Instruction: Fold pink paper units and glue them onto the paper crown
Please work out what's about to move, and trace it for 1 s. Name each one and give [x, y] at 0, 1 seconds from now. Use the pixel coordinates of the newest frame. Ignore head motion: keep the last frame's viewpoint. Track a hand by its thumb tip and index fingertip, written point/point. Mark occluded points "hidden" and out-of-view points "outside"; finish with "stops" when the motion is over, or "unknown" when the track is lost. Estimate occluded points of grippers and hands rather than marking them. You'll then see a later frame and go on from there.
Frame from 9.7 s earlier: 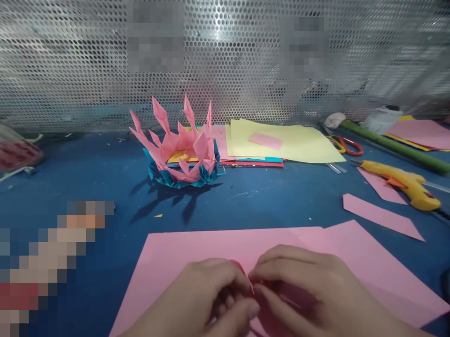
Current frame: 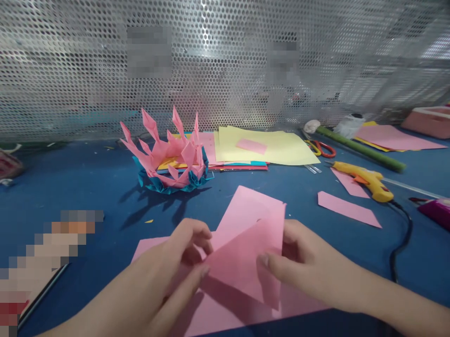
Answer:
pink paper strip: [250, 245] [223, 249]
right hand: [259, 268]/[258, 270] [260, 311]/[259, 317]

